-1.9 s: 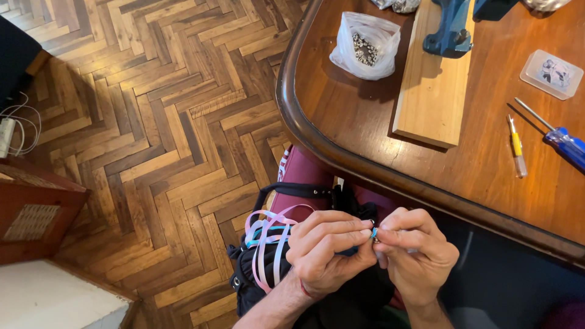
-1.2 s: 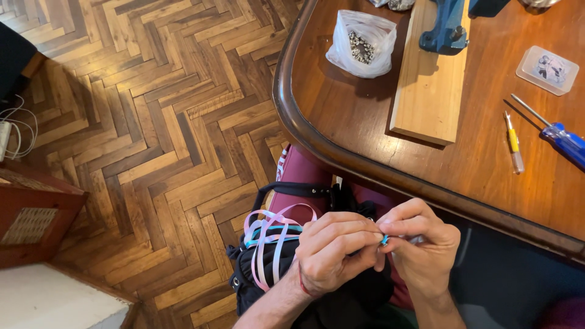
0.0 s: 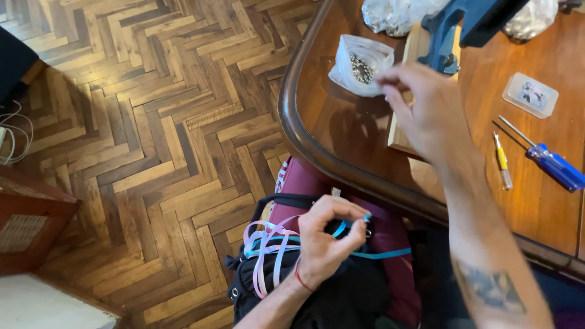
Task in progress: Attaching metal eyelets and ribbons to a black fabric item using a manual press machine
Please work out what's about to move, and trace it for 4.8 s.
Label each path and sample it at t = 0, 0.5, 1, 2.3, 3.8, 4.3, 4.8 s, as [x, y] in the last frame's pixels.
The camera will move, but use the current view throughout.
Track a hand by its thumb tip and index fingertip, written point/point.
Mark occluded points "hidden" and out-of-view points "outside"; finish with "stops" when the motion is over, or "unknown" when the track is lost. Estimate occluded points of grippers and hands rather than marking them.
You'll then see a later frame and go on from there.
turquoise ribbon: [342, 228] [321, 241] [315, 247] [384, 291] [368, 286] [376, 215] [372, 229]
yellow seam ripper: [502, 160] [502, 160] [502, 160] [502, 160] [488, 151] [480, 271] [409, 281]
left hand: [363, 219]/[361, 220] [335, 267]/[332, 263] [282, 310]/[277, 317] outside [365, 258]/[367, 251] [376, 222]/[375, 210] [374, 230]/[373, 228]
right hand: [383, 88]/[375, 81] [362, 63]/[357, 61] [392, 266]/[383, 244] outside [492, 159]/[495, 163] [462, 277]/[479, 261] [394, 276]/[414, 272]

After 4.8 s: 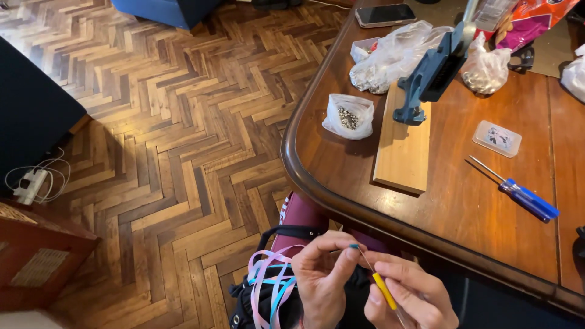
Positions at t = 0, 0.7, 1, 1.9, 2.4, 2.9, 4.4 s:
turquoise ribbon: [354, 247] [350, 247] [347, 247] [341, 249] [336, 244] [342, 244] [336, 237]
yellow seam ripper: [385, 292] [373, 293] [367, 290] [353, 282] [383, 273] [475, 188] [469, 181]
left hand: [356, 248]/[355, 246] [351, 255]/[345, 251] [348, 253]/[343, 249] [337, 252]/[339, 252] [336, 247]/[337, 248] [341, 247]/[342, 247] [335, 239]/[333, 239]
right hand: [372, 287]/[388, 282] [360, 290]/[376, 288] [351, 282]/[366, 286] [341, 269]/[352, 279] [375, 274]/[388, 267] [475, 196]/[481, 193] [351, 113]/[351, 113]

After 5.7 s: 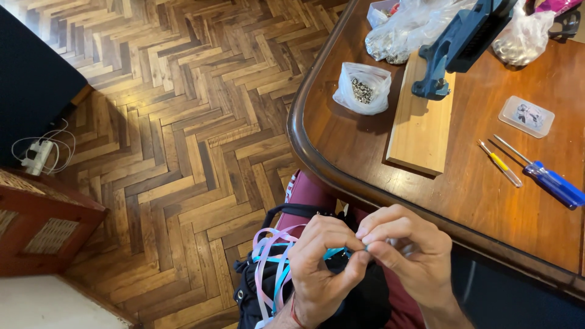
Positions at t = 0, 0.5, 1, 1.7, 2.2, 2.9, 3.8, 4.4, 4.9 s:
turquoise ribbon: [335, 252] [367, 244] [329, 252] [344, 257] [378, 248] [364, 245] [370, 249] [343, 252] [370, 252]
small metal eyelet: hidden hidden [365, 237] [363, 246] [379, 248] [364, 241] [372, 249] stops
right hand: [372, 247]/[368, 243] [375, 237]/[367, 245] [375, 230]/[368, 237] [369, 241]/[363, 244] [380, 234]/[379, 241] [369, 238]/[366, 239] [381, 243]/[370, 247] [382, 244]/[370, 243] [382, 250]/[372, 246]

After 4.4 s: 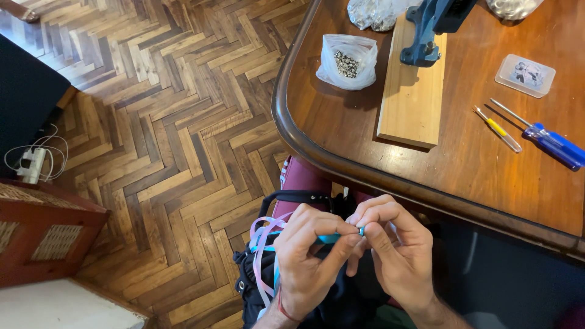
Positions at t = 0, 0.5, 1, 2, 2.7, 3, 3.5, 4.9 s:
turquoise ribbon: [331, 238] [359, 235] [364, 234] [333, 236] [323, 238] [320, 238] [340, 202] [340, 214]
small metal eyelet: [361, 230] [360, 234] [364, 233] [364, 226] [354, 226] [351, 220] [340, 201] [339, 215]
left hand: [356, 231]/[352, 233] [354, 234]/[351, 235] [357, 232]/[355, 235] [359, 225]/[353, 228] [349, 223]/[344, 224] [351, 223]/[345, 219] [337, 205]/[336, 207] [336, 216]/[333, 217]
right hand: [371, 226]/[360, 226] [371, 233]/[362, 229] [372, 233]/[365, 229] [374, 223]/[365, 225] [364, 221]/[358, 226] [358, 214]/[358, 220] [364, 69]/[356, 65] [357, 59]/[357, 65]

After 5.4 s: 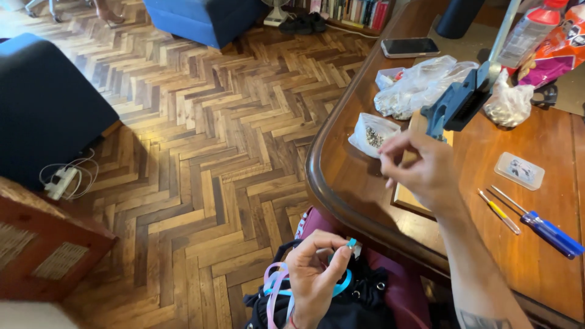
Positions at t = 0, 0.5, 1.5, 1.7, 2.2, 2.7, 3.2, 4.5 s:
turquoise ribbon: [351, 244] [373, 265] [388, 285] [395, 285] [410, 248] [439, 143] [412, 147] [421, 140]
left hand: [347, 247]/[346, 248] [372, 264]/[368, 268] [381, 286]/[383, 285] [388, 293]/[392, 285] [442, 238]/[438, 235] [434, 148]/[430, 147] [430, 141]/[428, 139] [440, 140]/[434, 136]
right hand: [381, 159]/[387, 160] [382, 287]/[415, 275] [388, 289]/[415, 271] [388, 286]/[398, 273] [453, 249]/[445, 239] [450, 138]/[449, 147] [441, 135]/[443, 141] unknown

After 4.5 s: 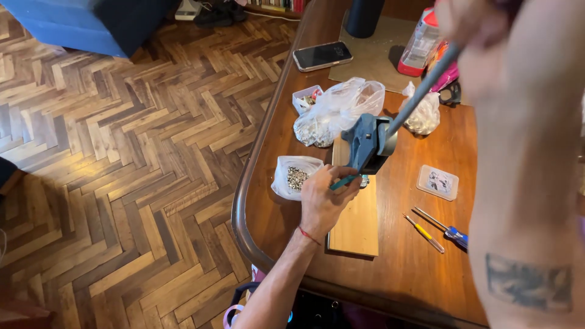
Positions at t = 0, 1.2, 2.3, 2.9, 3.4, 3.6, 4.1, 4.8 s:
turquoise ribbon: [344, 182] [342, 179] [336, 201] [388, 270] [398, 294] [392, 291] [362, 256] [255, 307]
metal press lever: hidden [397, 178] [393, 70] [393, 70] [393, 70] [393, 70] [393, 70] hidden
small metal eyelet: hidden hidden hidden hidden hidden hidden [363, 255] [263, 303]
left hand: [361, 180]/[355, 175] [361, 180]/[357, 173] [352, 195]/[351, 182] [383, 271]/[380, 260] [385, 291]/[386, 296] [386, 287]/[384, 291] [360, 262]/[353, 267] [255, 315]/[248, 308]

